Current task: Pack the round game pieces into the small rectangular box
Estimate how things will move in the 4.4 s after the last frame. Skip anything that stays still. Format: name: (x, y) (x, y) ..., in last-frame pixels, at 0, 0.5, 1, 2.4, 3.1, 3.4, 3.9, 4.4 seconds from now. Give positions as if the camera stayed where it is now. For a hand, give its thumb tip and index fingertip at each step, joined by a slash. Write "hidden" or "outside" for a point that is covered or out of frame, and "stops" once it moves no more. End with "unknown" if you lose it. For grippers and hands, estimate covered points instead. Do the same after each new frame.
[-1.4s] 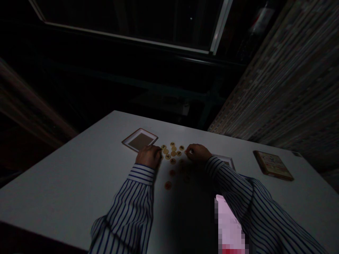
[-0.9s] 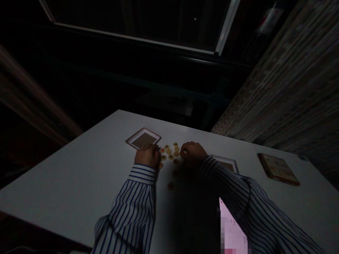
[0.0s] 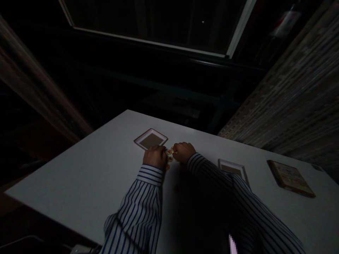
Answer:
round wooden game piece with dark marking: (175, 150) (175, 148) (175, 149) (179, 159) (179, 159) (179, 159) (179, 159) hidden
left hand: (164, 152)/(166, 149) (171, 152)/(170, 146) (176, 152)/(174, 148) (148, 142)/(146, 137) (151, 145)/(150, 142) (152, 146)/(151, 142) (154, 146)/(153, 143) (167, 148)/(167, 144)
right hand: (174, 153)/(175, 152) (176, 146)/(176, 147) (176, 146)/(175, 147) (193, 154)/(189, 152) (174, 168)/(173, 167) (174, 169)/(174, 168) (174, 169)/(175, 168) (192, 153)/(190, 152)

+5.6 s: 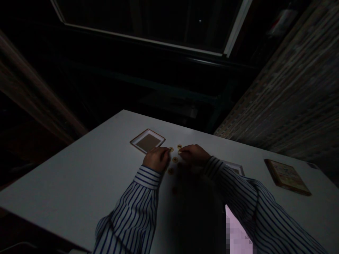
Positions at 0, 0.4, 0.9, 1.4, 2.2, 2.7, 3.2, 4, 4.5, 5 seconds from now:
round wooden game piece with red marking: (180, 152) (180, 150) (177, 153) (177, 154) (186, 162) (207, 173) (217, 176) hidden hidden hidden
left hand: (168, 152)/(169, 150) (171, 155)/(172, 151) (178, 158)/(177, 150) (180, 157)/(177, 153) (190, 165)/(185, 159) (208, 172)/(203, 168) (217, 172)/(212, 167) (232, 170)/(225, 163) (232, 177)/(228, 173) (231, 176)/(230, 173)
right hand: (181, 154)/(180, 155) (180, 151)/(179, 154) (179, 152)/(178, 156) (183, 152)/(181, 157) (212, 160)/(204, 161) (239, 175)/(226, 173) (261, 177)/(250, 177) (268, 177)/(259, 182) (254, 173)/(248, 173) (240, 181)/(234, 175)

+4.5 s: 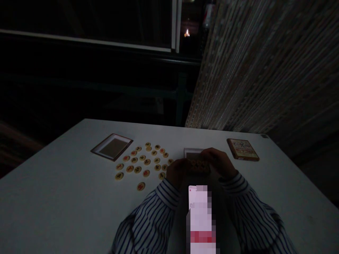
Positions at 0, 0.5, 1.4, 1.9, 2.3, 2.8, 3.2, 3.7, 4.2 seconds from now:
right hand: (204, 154)/(202, 156) (193, 164)/(190, 161) (209, 155)/(205, 150) (207, 157)/(203, 153) (206, 157)/(203, 154) (205, 157)/(202, 156) stops

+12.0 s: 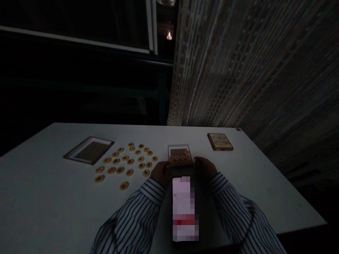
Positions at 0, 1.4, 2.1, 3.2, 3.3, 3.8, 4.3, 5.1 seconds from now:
left hand: (168, 168)/(170, 163) (188, 163)/(191, 155) (187, 163)/(190, 157) (186, 158)/(188, 150) (186, 158)/(188, 150) (185, 157)/(187, 150) (186, 154)/(186, 150) (172, 162)/(172, 154)
right hand: (197, 163)/(194, 158) (192, 168)/(190, 161) (192, 169)/(189, 160) (192, 164)/(189, 156) (191, 164)/(189, 156) (191, 164)/(189, 156) (192, 163)/(189, 155) (194, 163)/(191, 157)

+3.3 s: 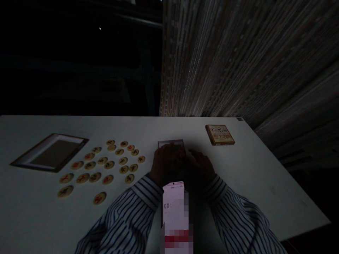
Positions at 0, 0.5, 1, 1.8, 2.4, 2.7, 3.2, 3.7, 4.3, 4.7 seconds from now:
left hand: (180, 159)/(182, 149) (179, 157)/(181, 148) (180, 154)/(180, 148) (162, 165)/(162, 154) (163, 182)/(165, 166) (165, 181)/(170, 168) (149, 194)/(153, 191) (79, 204)/(86, 195) stops
right hand: (186, 165)/(183, 155) (186, 165)/(184, 155) (187, 164)/(183, 154) (190, 164)/(186, 156) (190, 167)/(186, 158) (190, 167)/(185, 159) (187, 170)/(183, 164) (145, 178)/(147, 176) (112, 187)/(115, 176) (100, 186)/(114, 178)

